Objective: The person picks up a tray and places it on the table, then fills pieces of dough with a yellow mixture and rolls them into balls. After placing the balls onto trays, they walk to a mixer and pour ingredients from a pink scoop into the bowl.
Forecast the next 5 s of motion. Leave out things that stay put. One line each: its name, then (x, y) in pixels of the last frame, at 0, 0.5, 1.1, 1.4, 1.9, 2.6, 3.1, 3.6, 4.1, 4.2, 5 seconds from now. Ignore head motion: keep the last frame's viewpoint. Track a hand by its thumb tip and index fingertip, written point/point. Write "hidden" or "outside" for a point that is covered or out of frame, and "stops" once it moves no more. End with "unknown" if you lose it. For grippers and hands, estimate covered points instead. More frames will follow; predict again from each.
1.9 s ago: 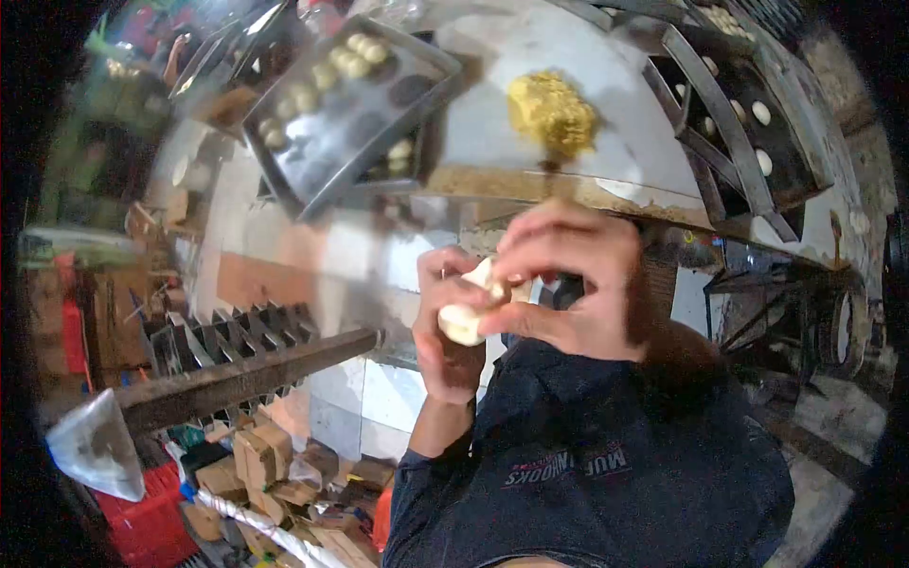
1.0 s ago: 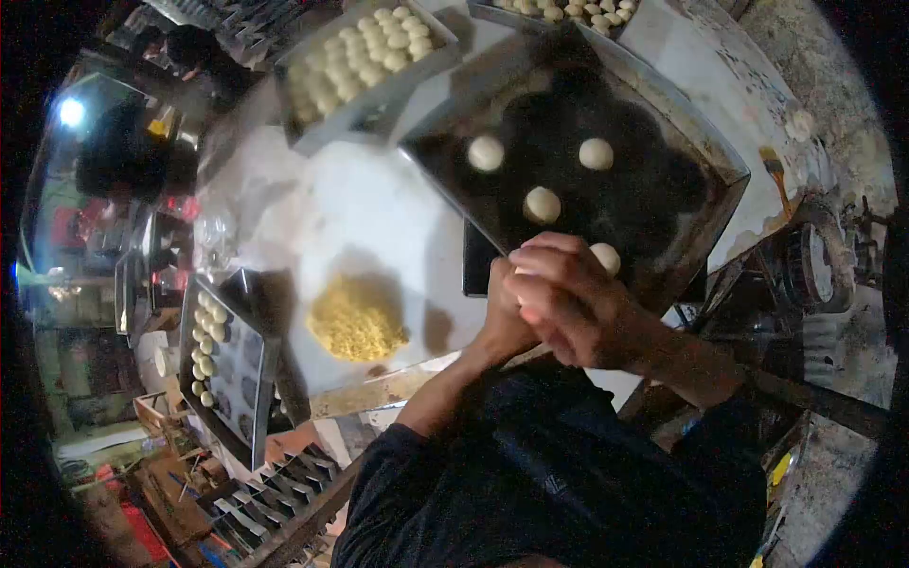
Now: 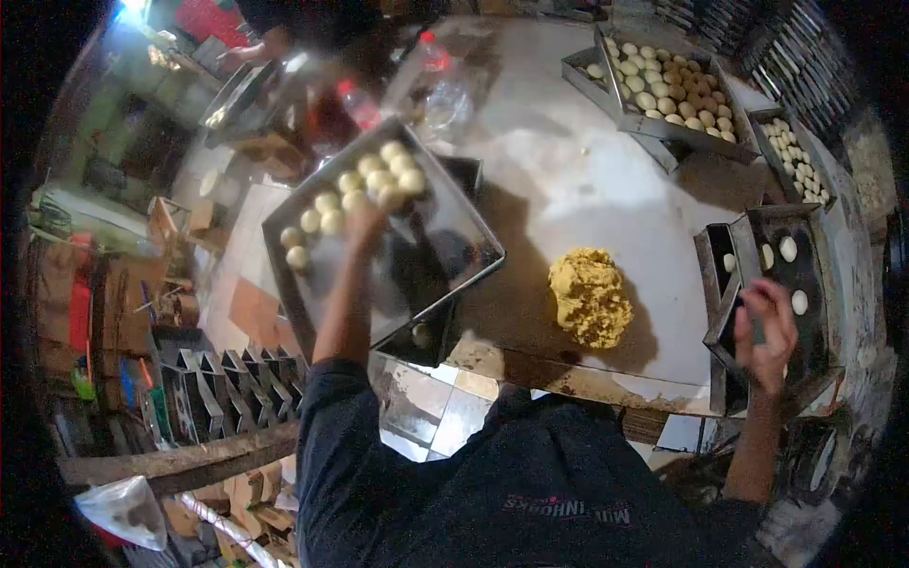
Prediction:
filled dough ball: (392, 197) (392, 197) (493, 282) (516, 489) (518, 432) (537, 295) (531, 327) (405, 529) (460, 546) (523, 548) (767, 376)
left hand: (388, 191)/(374, 210) (485, 222)/(473, 212) (505, 304)/(490, 293) (533, 519)/(503, 467) (533, 449)/(537, 428) (544, 289)/(542, 270) (534, 326)/(527, 291) (416, 549)/(403, 497) (470, 564)/(465, 536) (490, 565)/(535, 535) (788, 377)/(782, 372)
right hand: (751, 305)/(753, 287) (700, 350)/(701, 338) (699, 398)/(691, 388) (526, 515)/(528, 503) (533, 417)/(527, 403) (584, 268)/(579, 253) (567, 331)/(565, 303) (423, 548)/(426, 539) (477, 561)/(476, 559) (539, 562)/(554, 553) (814, 406)/(823, 385)

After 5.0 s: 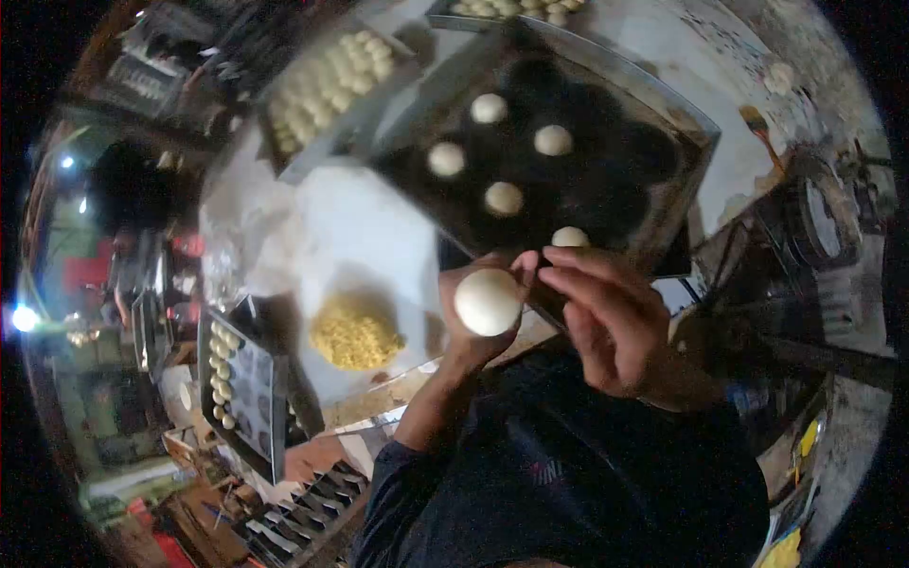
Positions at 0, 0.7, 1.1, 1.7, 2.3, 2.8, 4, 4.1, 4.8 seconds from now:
filled dough ball: (487, 301) (598, 190) (350, 400) hidden hidden hidden hidden hidden hidden
small scrap of dough: hidden hidden hidden hidden hidden hidden (159, 311) (154, 312) (173, 433)
left hand: (532, 272)/(511, 278) (400, 335)/(376, 315) (334, 493)/(319, 488) (279, 506)/(275, 504) (317, 485)/(323, 488) (249, 460)/(254, 461) (197, 392)/(200, 393) (202, 389)/(205, 390) (218, 397)/(220, 394)
right hand: (557, 309)/(541, 272) (599, 224)/(586, 167) (344, 402)/(318, 372) (203, 473)/(201, 469) (170, 443)/(170, 442) (170, 383)/(170, 382) (156, 307)/(156, 306) (149, 310)/(149, 309) (172, 438)/(171, 437)

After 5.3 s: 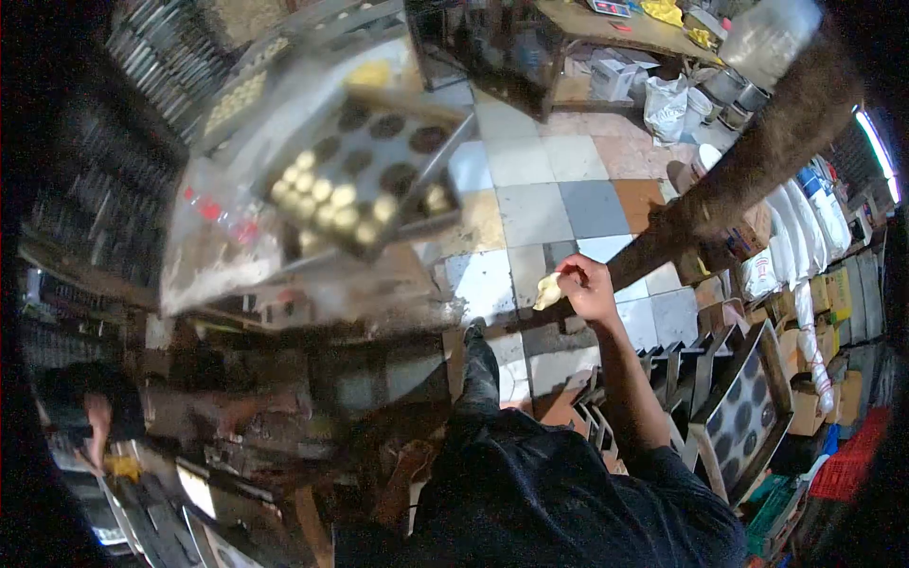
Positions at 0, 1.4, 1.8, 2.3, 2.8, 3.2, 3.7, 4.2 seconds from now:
small scrap of dough: (548, 291) (602, 47) (676, 105) (727, 126) (751, 113) (771, 123) (774, 81) hidden
left hand: (430, 445)/(434, 444) (512, 148)/(510, 154) (587, 66)/(585, 70) (636, 80)/(633, 83) (700, 81)/(697, 83) (723, 93)/(721, 95) (721, 100)/(719, 102) (733, 103)/(733, 107)
right hand: (561, 275)/(560, 270) (608, 46)/(607, 46) (682, 106)/(681, 106) (733, 128)/(732, 129) (755, 114)/(755, 115) (774, 125)/(775, 125) (776, 83)/(776, 82) (768, 62)/(767, 60)

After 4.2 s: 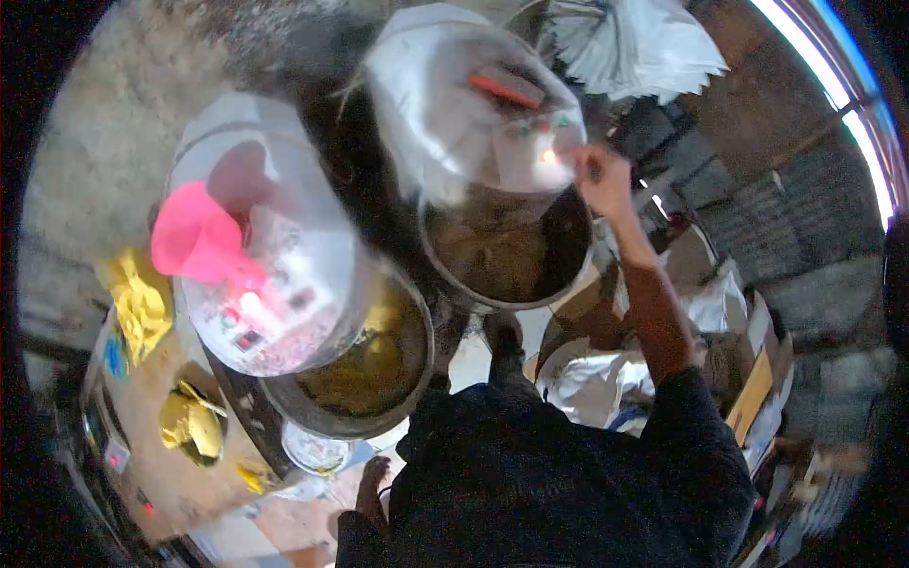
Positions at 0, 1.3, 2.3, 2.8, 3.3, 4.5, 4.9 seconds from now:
red-handled dough scraper: (507, 88) (508, 235) (562, 260) (560, 145) (477, 72) (521, 99) (521, 99)
pink plastic scoop: (197, 234) (197, 234) (197, 234) (197, 234) (197, 234) (449, 307) (527, 290)
left hand: (384, 451)/(389, 453) (577, 468)/(576, 467) (558, 467)/(559, 465) (474, 418)/(471, 416) (488, 482)/(492, 476) (446, 452)/(448, 451) (490, 429)/(487, 426)
right hand: (576, 162)/(569, 149) (517, 235)/(507, 227) (549, 239)/(553, 239) (584, 134)/(574, 119) (477, 100)/(448, 87) (509, 273)/(523, 286) (568, 277)/(564, 282)

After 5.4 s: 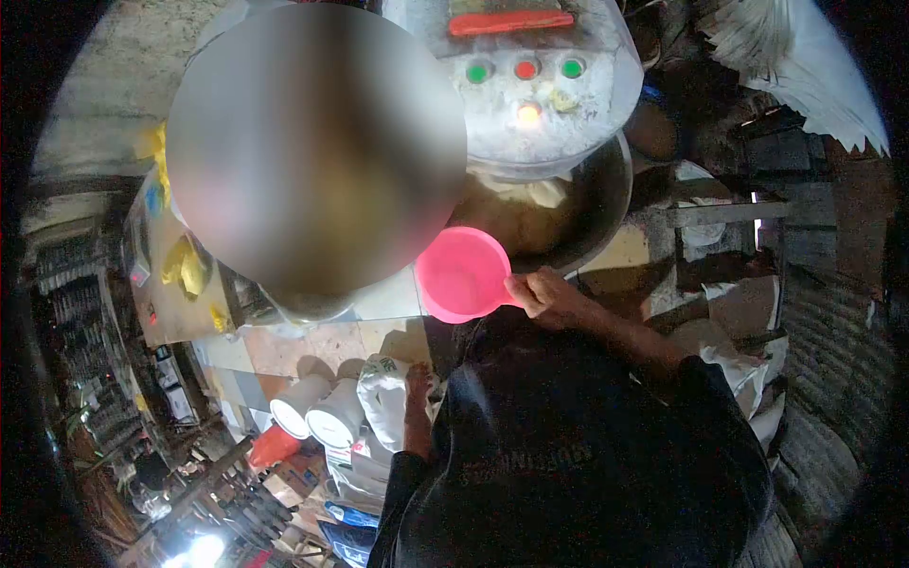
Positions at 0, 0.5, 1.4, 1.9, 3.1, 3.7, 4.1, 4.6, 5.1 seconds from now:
pink plastic scoop: (464, 274) (471, 272) (466, 271) (464, 271) (457, 279) (441, 278) (266, 302) (132, 250) (158, 170)
left hand: (419, 362)/(421, 357) (428, 367)/(428, 363) (430, 367)/(430, 365) (430, 365)/(428, 362) (428, 365)/(427, 365) (422, 372)/(423, 372) (412, 382)/(413, 383) (419, 432)/(426, 433) (353, 409)/(360, 408)
right hand: (508, 285)/(512, 288) (513, 273)/(522, 289) (507, 271)/(513, 286) (506, 268)/(515, 287) (498, 277)/(513, 295) (495, 283)/(495, 281) (341, 251)/(383, 256) (151, 158)/(177, 163) (179, 109)/(196, 107)

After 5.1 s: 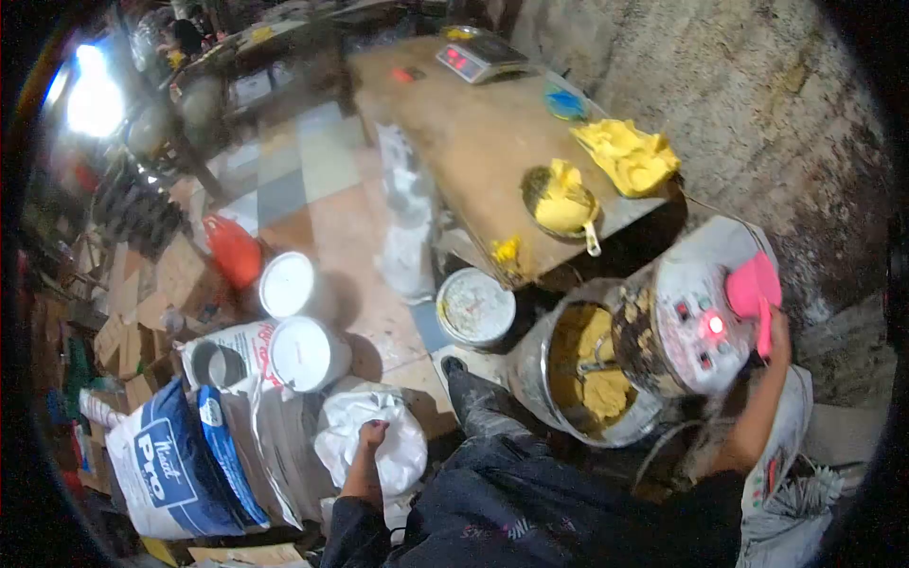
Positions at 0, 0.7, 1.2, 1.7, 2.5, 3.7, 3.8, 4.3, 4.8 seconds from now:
pink plastic scoop: (753, 288) (643, 108) hidden hidden hidden hidden hidden hidden hidden
plain dough ball: hidden hidden hidden hidden hidden (195, 66) (201, 55) (252, 11) (241, 16)
left hand: (386, 419)/(385, 423) (329, 309)/(328, 316) (291, 268)/(291, 278) (270, 188)/(272, 193) (269, 111)/(268, 113) (206, 61)/(202, 65) (210, 53)/(206, 53) (253, 15)/(248, 17) (244, 14)/(240, 18)
right hand: (769, 298)/(763, 309) (479, 74)/(481, 74) (407, 25)/(409, 27) (366, 19)/(369, 21) (306, 24)/(310, 23) (261, 15)/(262, 15) (262, 15)/(264, 15) (252, 14)/(252, 13) (243, 17)/(242, 18)

